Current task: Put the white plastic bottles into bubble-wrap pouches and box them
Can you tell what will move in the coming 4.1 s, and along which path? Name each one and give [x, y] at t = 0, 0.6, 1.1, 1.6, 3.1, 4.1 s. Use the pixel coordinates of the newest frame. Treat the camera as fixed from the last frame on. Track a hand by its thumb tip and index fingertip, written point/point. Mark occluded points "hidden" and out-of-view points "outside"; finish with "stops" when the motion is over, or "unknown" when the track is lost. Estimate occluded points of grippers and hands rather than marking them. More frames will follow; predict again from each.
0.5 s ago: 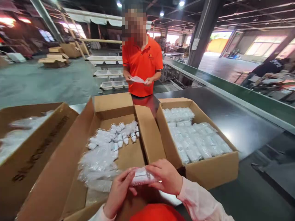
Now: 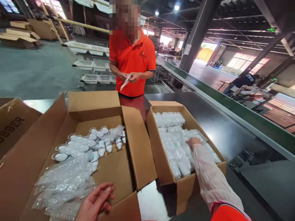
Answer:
clear bubble-wrap pouch: hidden [71, 169] [73, 167] [99, 188] [151, 144] [141, 162]
white plastic bottle: hidden hidden hidden hidden [88, 156] [129, 174]
left hand: [110, 188]/[111, 185] [69, 170]/[66, 160] [68, 167]/[70, 164] [86, 179]/[92, 178] [94, 168]/[93, 167] [123, 188]/[122, 179]
right hand: [186, 139]/[189, 138] [133, 173]/[131, 172] [96, 189]/[98, 190] [98, 184]/[102, 165] [152, 139]/[151, 141] [140, 161]/[137, 166]

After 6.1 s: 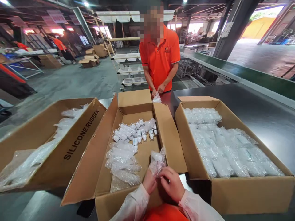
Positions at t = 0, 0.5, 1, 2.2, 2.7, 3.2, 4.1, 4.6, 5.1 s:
clear bubble-wrap pouch: [158, 163] [162, 168] [156, 177] [167, 181] [219, 132] hidden hidden hidden hidden
white plastic bottle: [157, 157] [161, 163] [157, 175] [167, 181] [219, 132] hidden hidden hidden hidden
clear bubble-wrap pouch: hidden hidden hidden hidden hidden hidden [131, 172] [144, 170] [149, 174]
right hand: [162, 177]/[157, 178] [162, 184]/[159, 187] [162, 181]/[158, 161] [168, 196]/[164, 166] [215, 130]/[217, 130] unknown

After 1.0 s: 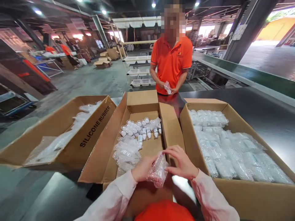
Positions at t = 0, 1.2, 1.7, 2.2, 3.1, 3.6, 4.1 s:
clear bubble-wrap pouch: [158, 170] [168, 175] [224, 135] hidden hidden hidden hidden
white plastic bottle: [159, 168] [168, 175] [224, 135] hidden hidden hidden hidden
clear bubble-wrap pouch: hidden hidden hidden hidden [136, 162] [148, 162] [152, 167]
right hand: [164, 174]/[161, 156] [169, 188]/[166, 161] [220, 133]/[221, 133] unknown

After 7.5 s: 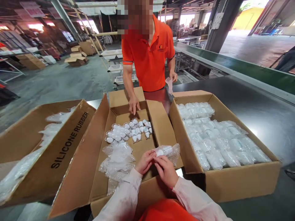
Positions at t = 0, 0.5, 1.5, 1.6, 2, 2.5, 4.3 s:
clear bubble-wrap pouch: [168, 153] [165, 156] [147, 152] [152, 166] [162, 169] [195, 127] hidden
white plastic bottle: [166, 151] [165, 156] [148, 156] [153, 166] [162, 169] [195, 127] hidden
left hand: [158, 154]/[159, 154] [162, 154]/[160, 154] [136, 146]/[141, 131] [138, 157]/[147, 144] [149, 175]/[155, 165] [172, 161]/[170, 148] [129, 155]/[135, 160]
right hand: [156, 164]/[151, 156] [159, 148]/[162, 146] [154, 163]/[150, 151] [155, 160]/[151, 151] [165, 155]/[154, 159] [194, 132]/[196, 126] [147, 150]/[147, 148]

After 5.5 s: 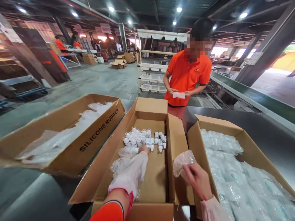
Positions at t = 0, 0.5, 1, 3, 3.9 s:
clear bubble-wrap pouch: [184, 163] [182, 173] [179, 180] [169, 177] [170, 189]
white plastic bottle: [147, 144] [174, 183] [174, 192] [170, 173] [175, 185]
left hand: [151, 144]/[150, 143] [169, 196]/[173, 181] [168, 205]/[173, 186] [170, 172]/[168, 177] [161, 193]/[158, 169]
right hand: [184, 166]/[185, 171] [173, 180]/[172, 186] [183, 182]/[180, 180] [163, 208]/[161, 209] [175, 193]/[169, 177]

